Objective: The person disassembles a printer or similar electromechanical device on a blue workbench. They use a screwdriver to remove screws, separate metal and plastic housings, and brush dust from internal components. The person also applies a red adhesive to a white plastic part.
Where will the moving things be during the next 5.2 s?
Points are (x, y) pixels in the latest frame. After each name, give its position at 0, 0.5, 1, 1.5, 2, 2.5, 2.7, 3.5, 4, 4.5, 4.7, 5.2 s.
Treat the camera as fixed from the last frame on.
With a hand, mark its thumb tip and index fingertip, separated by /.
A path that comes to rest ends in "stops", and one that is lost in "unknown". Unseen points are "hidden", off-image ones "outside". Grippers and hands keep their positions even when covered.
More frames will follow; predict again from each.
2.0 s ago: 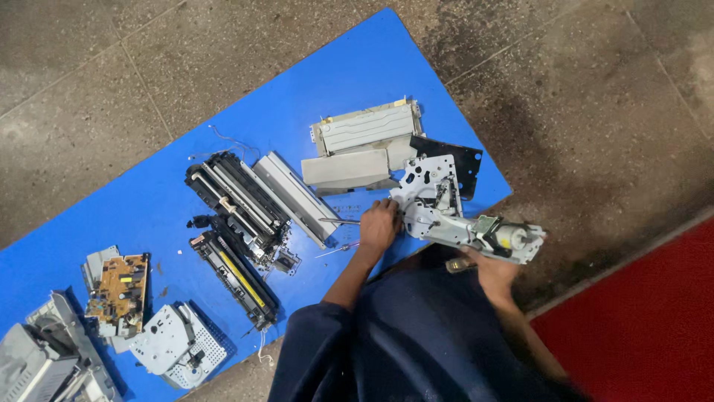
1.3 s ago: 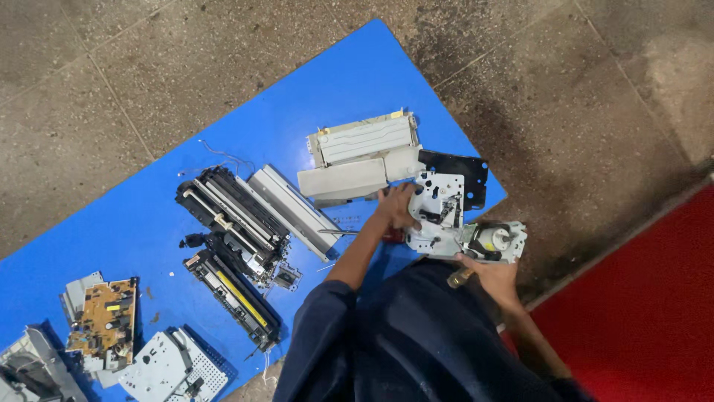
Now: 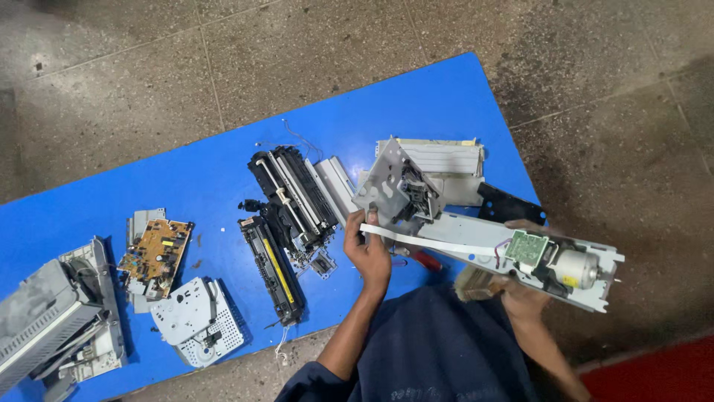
metal printer chassis with motor: (463, 234) (464, 229) (463, 230) (439, 241) (406, 238) (396, 243) (390, 235) (404, 256) (395, 254) (394, 248) (386, 248) (391, 240)
paintbrush with orange handle: (480, 286) (467, 298) (503, 293) (505, 274) (439, 257) (441, 243) (441, 251) (482, 284) (489, 266) (469, 277) stops
left hand: (373, 214)/(373, 214) (364, 208)/(368, 207) (349, 208)/(354, 205) (365, 243)/(353, 235) (328, 242)/(342, 241) (351, 261)/(342, 235) (343, 264)/(330, 233) (355, 262)/(345, 241) (344, 262)/(335, 245) (341, 262)/(332, 246) (331, 269)/(325, 248) (303, 289)/(291, 266)
right hand: (493, 276)/(539, 227) (512, 261)/(543, 215) (558, 252)/(559, 210) (546, 228)/(516, 201) (465, 208)/(456, 209) (454, 210)/(445, 217) (448, 220)/(446, 223) (472, 239)/(501, 198) (466, 256)/(493, 227) (440, 238)/(436, 232) (441, 241)/(445, 230) (460, 242)/(468, 189)

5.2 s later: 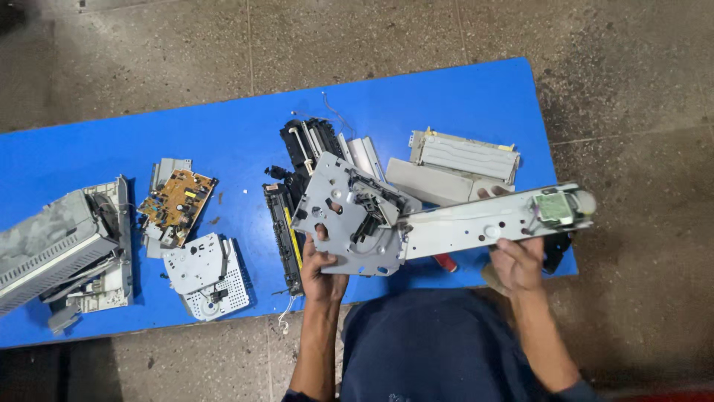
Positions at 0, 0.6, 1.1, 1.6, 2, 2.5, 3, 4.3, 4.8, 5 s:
metal printer chassis with motor: (430, 227) (410, 242) (388, 242) (401, 241) (441, 237) (450, 205) (453, 212) (457, 222) (446, 237) (449, 235)
left hand: (332, 258)/(323, 233) (304, 266)/(292, 246) (296, 250)/(284, 234) (297, 253)/(284, 236) (311, 232)/(296, 202) (307, 241)/(295, 215) (314, 211)/(311, 184) (342, 199)/(349, 173) (359, 209)/(365, 204) (358, 212)/(372, 199)
right hand: (499, 241)/(516, 191) (499, 368)/(530, 314) (472, 375)/(470, 353) (455, 353)/(506, 305) (477, 285)/(509, 223) (571, 229)/(573, 164) (553, 235)/(556, 167) (529, 223)/(504, 159) (473, 243)/(470, 225) (472, 240)/(473, 228)

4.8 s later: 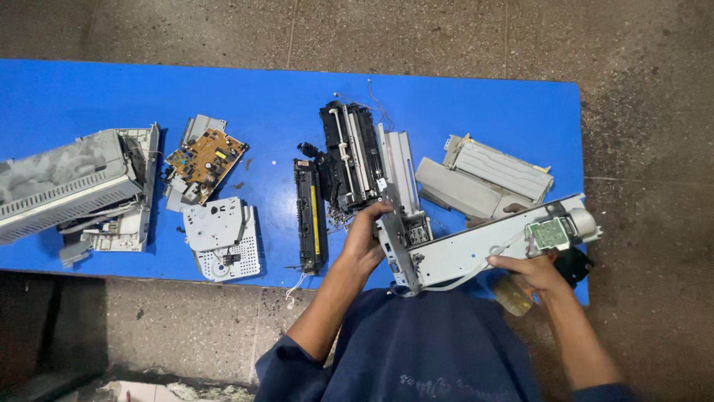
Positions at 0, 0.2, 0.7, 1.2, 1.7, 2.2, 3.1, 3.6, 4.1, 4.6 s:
metal printer chassis with motor: (469, 248) (471, 247) (480, 235) (450, 246) (454, 241) (457, 246) (470, 252) (486, 268) (475, 296) (483, 337)
left hand: (390, 204)/(396, 201) (389, 207)/(404, 197) (430, 252)/(436, 213) (461, 303)/(440, 235) (465, 306)/(452, 247) (445, 283)/(370, 207) (430, 264)/(387, 193) (426, 269)/(399, 191) (377, 219)/(399, 205) (387, 276)/(412, 269)
right hand: (493, 260)/(491, 242) (490, 257)/(492, 245) (510, 256)/(519, 215) (516, 265)/(531, 257) (521, 269)/(501, 258) (510, 277)/(518, 235) (512, 272)/(521, 221) (519, 290)/(541, 233) (473, 312)/(488, 277) (502, 345)/(472, 306)

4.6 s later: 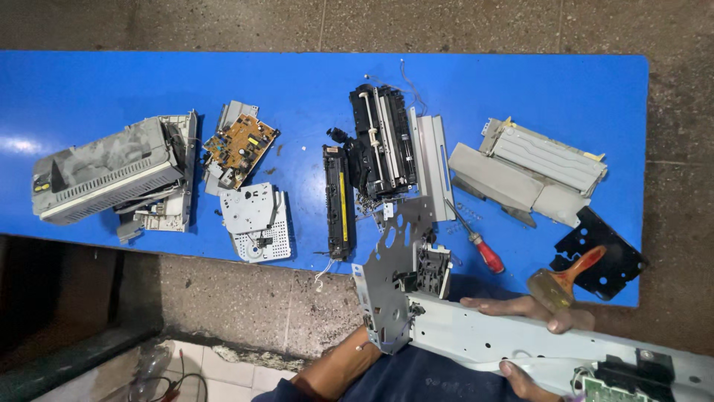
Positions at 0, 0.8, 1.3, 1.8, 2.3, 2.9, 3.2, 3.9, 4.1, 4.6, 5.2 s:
metal printer chassis with motor: (502, 341) (478, 278) (479, 257) (496, 245) (469, 254) (442, 266) (480, 244) (502, 234) (514, 220) (506, 215) (502, 214)
left hand: (404, 271)/(431, 263) (381, 235)/(397, 225) (404, 238)/(381, 210) (387, 261)/(379, 225) (395, 248)/(389, 236) (412, 239)/(410, 230) (447, 244)/(450, 237) (470, 238)/(475, 230) (476, 220)/(478, 213) (469, 217)/(475, 216) (461, 216)/(456, 208)
right hand: (521, 354)/(490, 309) (501, 301)/(519, 245) (508, 279)/(510, 222) (509, 265)/(533, 206) (457, 283)/(459, 232) (440, 292)/(461, 248) (457, 276)/(473, 242) (476, 260)/(492, 244) (479, 241)/(490, 232) (474, 235)/(487, 221) (471, 238)/(486, 220)

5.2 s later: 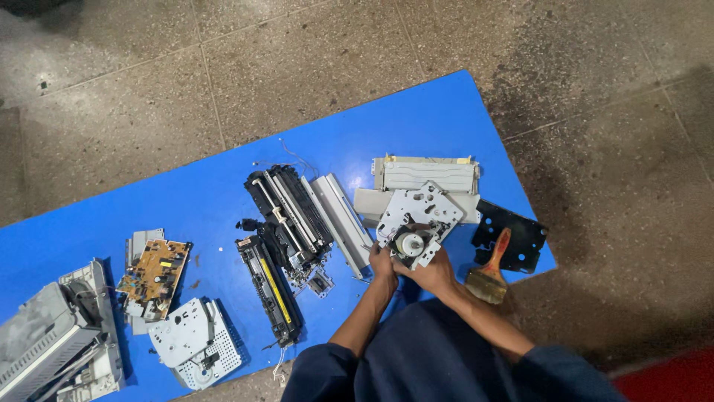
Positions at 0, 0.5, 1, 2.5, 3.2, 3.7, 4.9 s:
metal printer chassis with motor: (418, 227) (420, 230) (416, 230) (417, 227) (410, 219) stops
paintbrush with orange handle: (492, 269) (492, 269) (492, 269) (475, 205) (448, 187) (439, 190) (456, 166)
left hand: (390, 239)/(385, 232) (380, 249)/(375, 240) (399, 260)/(383, 229) (415, 256)/(395, 230) (418, 258)/(394, 231) (421, 256)/(393, 228) (410, 250)/(394, 224)
right hand: (393, 263)/(399, 242) (395, 265)/(397, 247) (434, 266)/(454, 232) (473, 219)/(463, 215) (445, 195)/(447, 186) (441, 199)/(437, 190) (452, 178)/(463, 164)

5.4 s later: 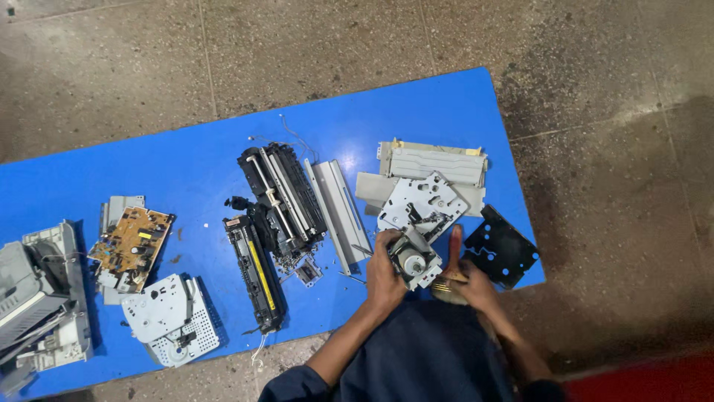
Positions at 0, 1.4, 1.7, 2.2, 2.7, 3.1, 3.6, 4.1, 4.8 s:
metal printer chassis with motor: (419, 229) (421, 225) (419, 223) (444, 257) (469, 285) (423, 296) (395, 291) (400, 261) (393, 264)
left hand: (418, 261)/(397, 235) (390, 213)/(378, 202) (391, 210)/(381, 200) (405, 236)/(392, 210) (398, 268)/(391, 249) (409, 372)/(409, 342) (424, 387)/(436, 358) (421, 331)/(437, 307) (420, 308)/(433, 282)
right hand: (444, 281)/(454, 260) (394, 258)/(401, 240) (392, 258)/(400, 235) (444, 282)/(472, 255) (483, 310)/(492, 258) (496, 292)/(471, 259) (429, 291)/(412, 283) (430, 268)/(416, 254) (440, 292)/(463, 243)

